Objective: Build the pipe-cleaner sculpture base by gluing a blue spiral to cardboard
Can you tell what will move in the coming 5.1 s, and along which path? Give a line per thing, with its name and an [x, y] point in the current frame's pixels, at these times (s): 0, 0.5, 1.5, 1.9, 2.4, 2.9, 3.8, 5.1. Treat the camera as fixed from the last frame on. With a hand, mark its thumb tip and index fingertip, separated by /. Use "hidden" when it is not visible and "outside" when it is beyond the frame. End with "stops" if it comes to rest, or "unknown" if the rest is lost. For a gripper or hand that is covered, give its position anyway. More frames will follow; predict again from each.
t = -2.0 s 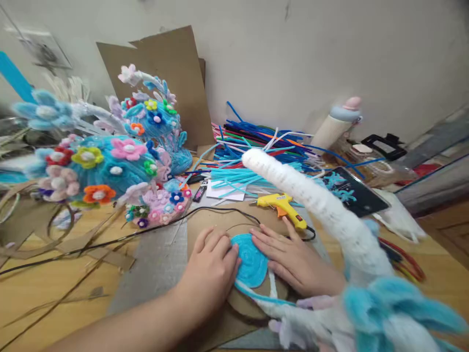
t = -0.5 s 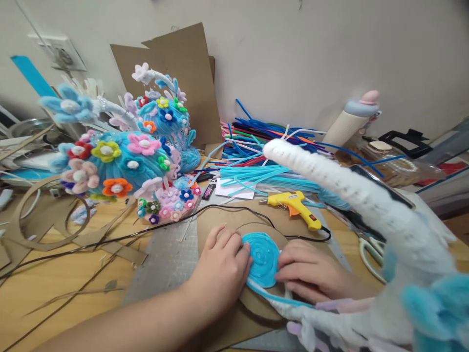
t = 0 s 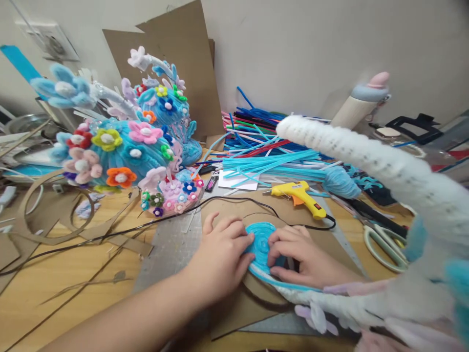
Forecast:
left hand: [252, 253]/[259, 245] [249, 254]/[257, 243] [227, 261]/[252, 266] [236, 273]/[258, 265] [240, 277]/[258, 267] [251, 307]/[276, 272] [263, 312]/[279, 271] [267, 299]/[267, 255]
right hand: [272, 272]/[271, 268] [274, 273]/[262, 267] [279, 273]/[267, 273] [296, 266]/[277, 259] [283, 255]/[274, 217] [278, 259]/[267, 223] [296, 259]/[280, 263] [283, 240]/[273, 232]

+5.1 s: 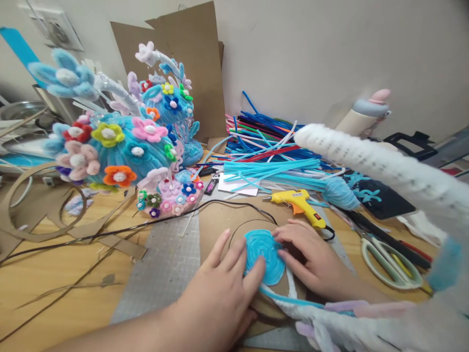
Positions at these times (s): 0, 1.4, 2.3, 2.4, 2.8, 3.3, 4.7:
left hand: [265, 313]/[266, 265] [235, 252]/[236, 258] [234, 247]/[235, 253] [233, 248]/[233, 254] [233, 257]/[235, 263] [236, 264]/[240, 267] [246, 256]/[253, 250]
right hand: [284, 250]/[274, 241] [278, 255]/[258, 243] [271, 264]/[251, 250] [272, 263]/[252, 250] stops

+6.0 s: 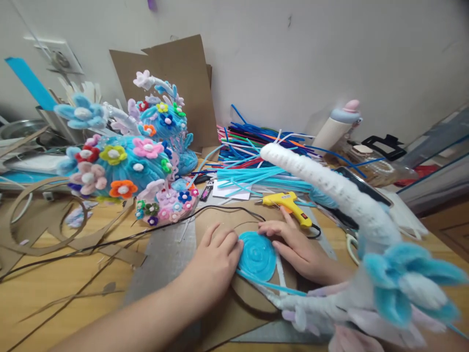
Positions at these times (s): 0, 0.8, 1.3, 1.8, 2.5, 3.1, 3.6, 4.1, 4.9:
left hand: [238, 258]/[245, 246] [232, 241]/[235, 240] [232, 233]/[231, 236] [234, 226]/[235, 225] [237, 240]/[244, 240] [246, 263]/[246, 246] [245, 267]/[246, 245] [245, 268]/[247, 243] [243, 262]/[246, 242]

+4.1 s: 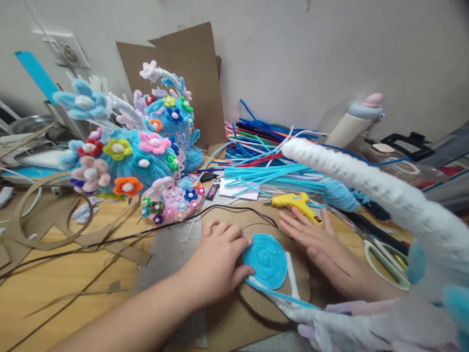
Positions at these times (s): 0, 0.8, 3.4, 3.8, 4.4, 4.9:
yellow hot glue gun: [298, 205] [298, 205] [305, 189] [316, 188] [279, 234] [267, 244]
small cardboard strip: hidden hidden [291, 176] [301, 174] [280, 233] [248, 219]
left hand: [254, 272]/[256, 246] [251, 266]/[254, 245] [231, 273]/[230, 276] [229, 276]/[229, 277] [241, 273]/[234, 279] [233, 231]/[235, 235]
right hand: [306, 245]/[284, 220] [286, 287]/[261, 276] [285, 206]/[289, 204] [299, 198]/[294, 205] [274, 234]/[272, 228] [271, 238]/[263, 235]

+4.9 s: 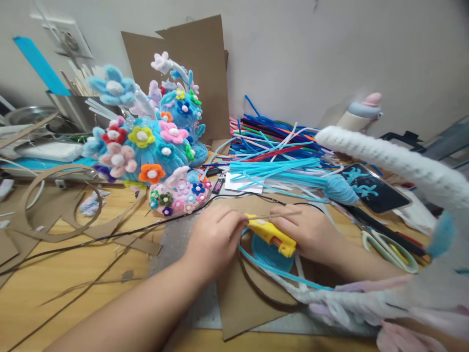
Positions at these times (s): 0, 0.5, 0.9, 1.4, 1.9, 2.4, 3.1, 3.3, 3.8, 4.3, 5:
yellow hot glue gun: [273, 235] [293, 211] [289, 214] [281, 226] [282, 227] [284, 222] [295, 215] [309, 193] [294, 198] [303, 200] [303, 200]
small cardboard strip: [258, 208] [232, 198] [232, 206] stops
left hand: [244, 221]/[246, 224] [226, 216]/[234, 214] [248, 254]/[244, 260] [246, 255]/[241, 262] [245, 255]/[239, 262] [244, 255]/[239, 262] [243, 256]/[238, 262] [244, 256]/[240, 263] [246, 258]/[243, 263] [250, 259]/[250, 266] [253, 261]/[255, 268]
right hand: [279, 228]/[270, 225] [285, 222]/[285, 219] [285, 223]/[288, 228] [272, 239]/[291, 236] [272, 241]/[294, 235] [274, 234]/[294, 228] [289, 227]/[302, 224] [300, 194]/[302, 208] [296, 205]/[290, 200] [276, 250]/[261, 246] [274, 252]/[259, 250]

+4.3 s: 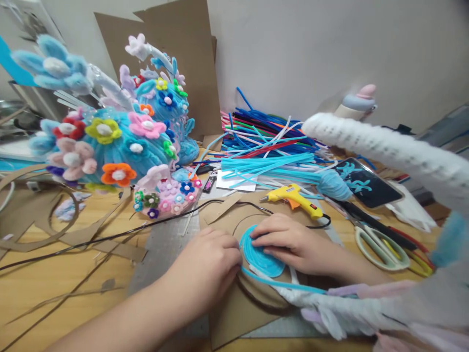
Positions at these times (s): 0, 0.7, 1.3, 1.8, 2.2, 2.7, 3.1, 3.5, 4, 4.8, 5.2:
left hand: [241, 263]/[241, 270] [243, 266]/[246, 273] [243, 270]/[241, 284] [243, 272]/[239, 286] [242, 273]/[237, 286] [241, 273]/[237, 285] [243, 273]/[240, 285] stops
right hand: [267, 253]/[252, 248] [266, 255]/[250, 253] [264, 255]/[250, 253] [275, 238]/[259, 241] [278, 244]/[254, 236] [272, 245]/[254, 244] [274, 241]/[251, 235] [269, 254]/[246, 250] [274, 245]/[262, 248] [271, 256]/[252, 261] [270, 258]/[249, 261]

